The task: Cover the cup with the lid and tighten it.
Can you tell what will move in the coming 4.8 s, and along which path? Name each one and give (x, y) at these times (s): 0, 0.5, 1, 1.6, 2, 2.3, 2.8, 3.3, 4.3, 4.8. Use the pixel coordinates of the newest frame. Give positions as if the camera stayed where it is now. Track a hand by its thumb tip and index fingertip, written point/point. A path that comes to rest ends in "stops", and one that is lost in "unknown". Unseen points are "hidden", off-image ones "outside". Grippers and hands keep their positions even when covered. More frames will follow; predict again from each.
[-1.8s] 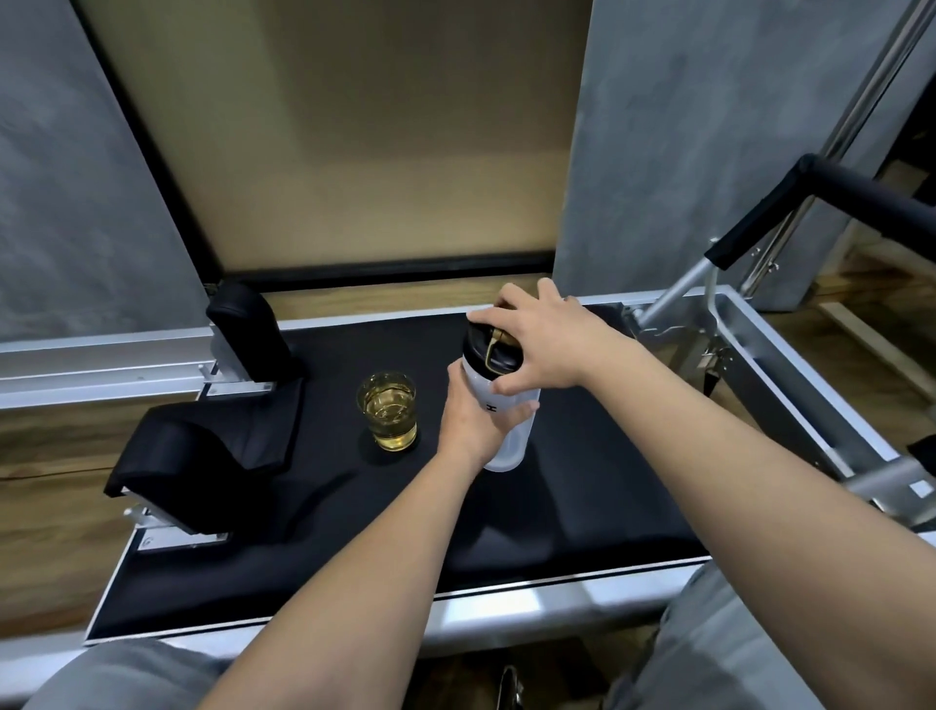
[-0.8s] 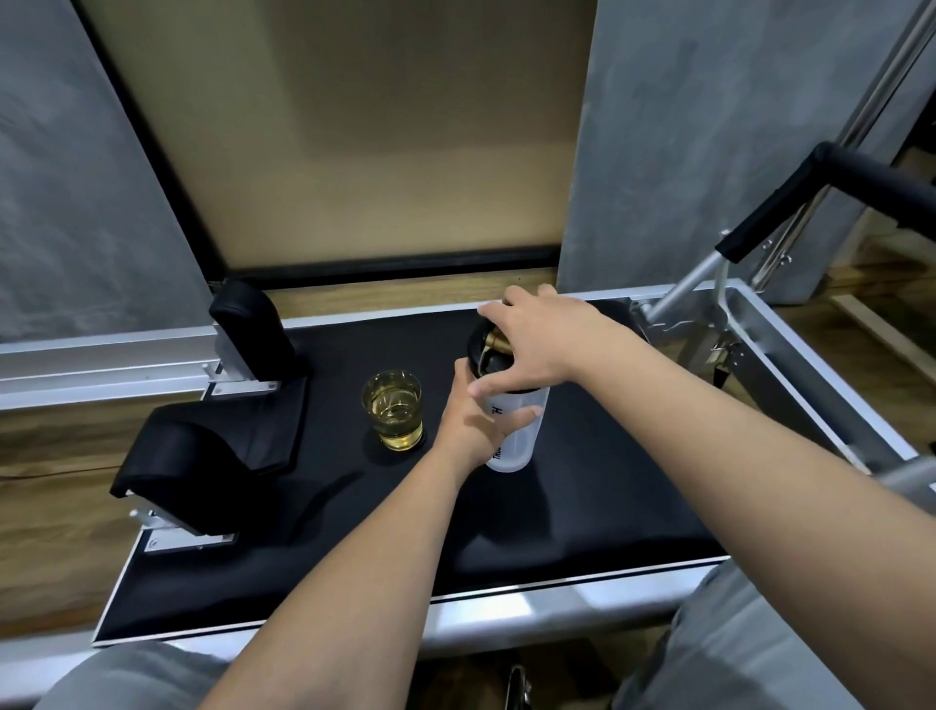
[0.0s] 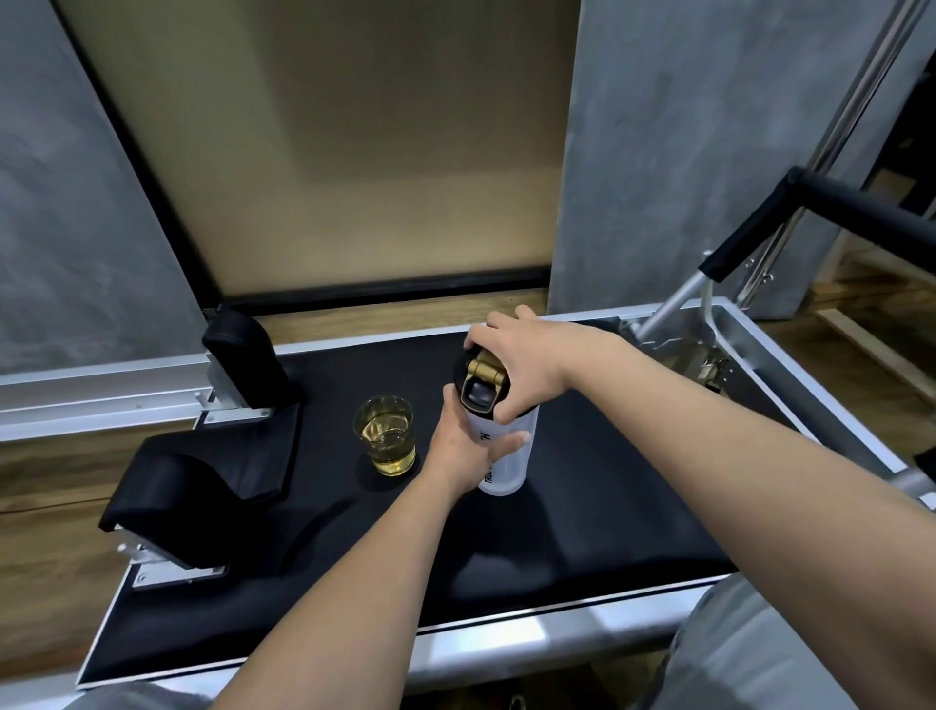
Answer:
black and gold shaker lid: (490, 381) (491, 378) (493, 380) (491, 378) (493, 383) (483, 356) (490, 376) (491, 378) (496, 380) (490, 385)
right hand: (495, 413)/(471, 349) (470, 406)/(502, 353) (497, 418)/(469, 357) (468, 421)/(500, 355) (502, 422)/(472, 358) (494, 400)/(472, 338) (479, 417)/(492, 352) (475, 412)/(464, 343) (473, 428)/(469, 328) (462, 427)/(465, 318)

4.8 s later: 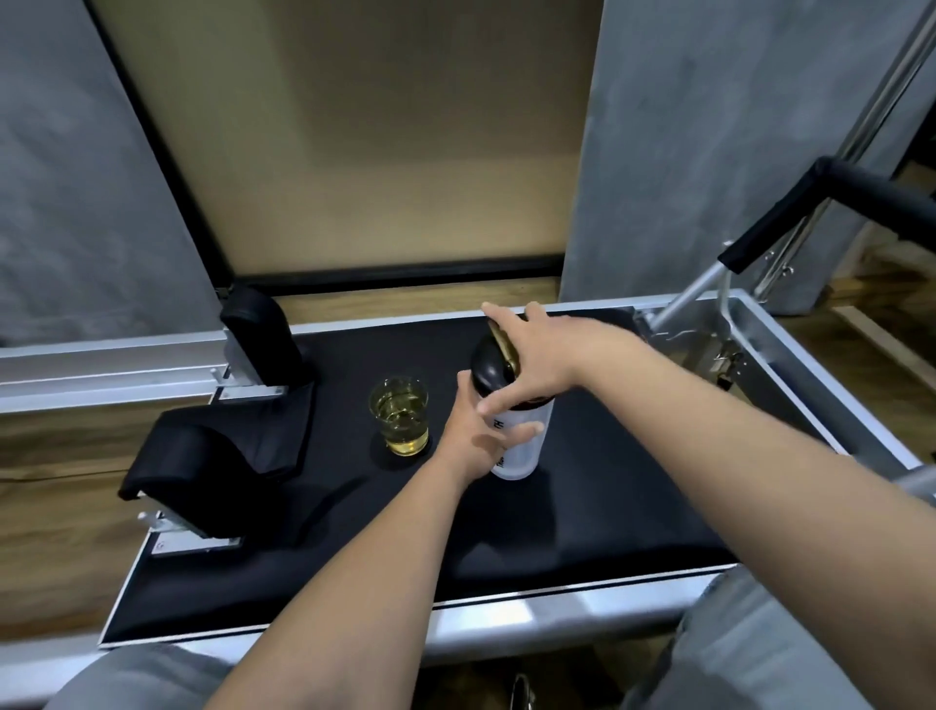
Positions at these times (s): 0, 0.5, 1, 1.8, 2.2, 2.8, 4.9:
left hand: (539, 409)/(485, 371) (525, 402)/(505, 365) (525, 405)/(507, 375) (544, 423)/(504, 375) (540, 426)/(508, 376) (544, 422)/(498, 378) (561, 429)/(520, 367)
right hand: (480, 407)/(485, 300) (451, 393)/(498, 337) (454, 390)/(500, 327) (489, 390)/(479, 326) (491, 405)/(482, 309) (496, 406)/(485, 316) (491, 397)/(519, 352)

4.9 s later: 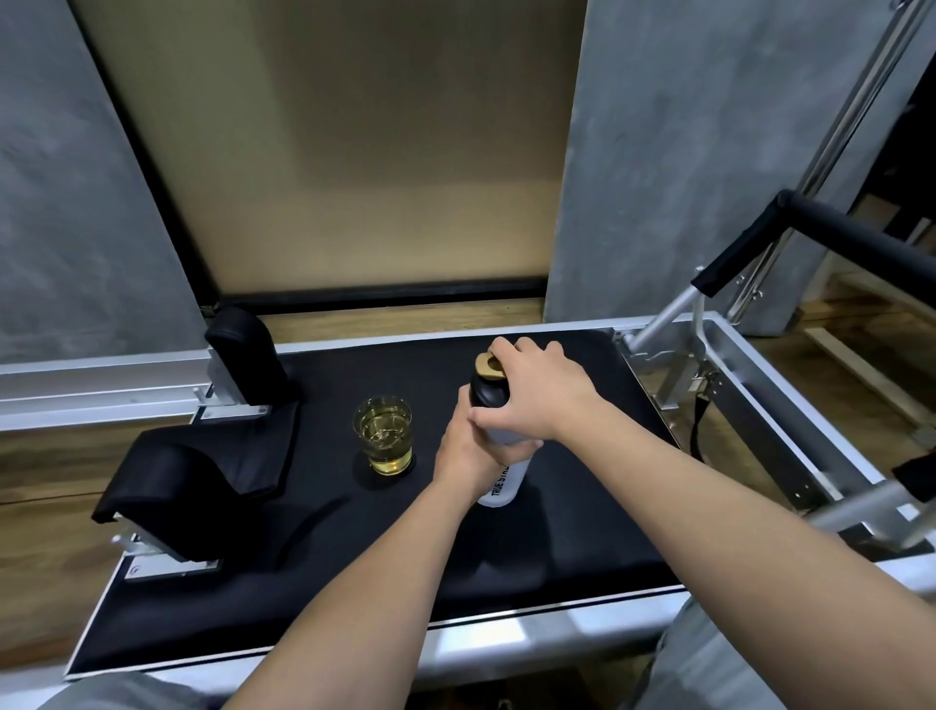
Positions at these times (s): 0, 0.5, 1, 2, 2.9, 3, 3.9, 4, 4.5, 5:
black and gold shaker lid: (505, 384) (503, 389) (501, 366) (490, 365) stops
translucent shaker cup: (502, 454) (502, 441) (503, 429) (495, 426) (491, 431) stops
right hand: (471, 415)/(499, 371) (469, 411)/(490, 365) (460, 394)/(495, 341) (454, 384)/(480, 338) (452, 386)/(474, 344) (451, 387)/(474, 344) (450, 381)/(474, 339) (451, 382)/(476, 339) (450, 379)/(478, 341) (440, 380)/(486, 333)

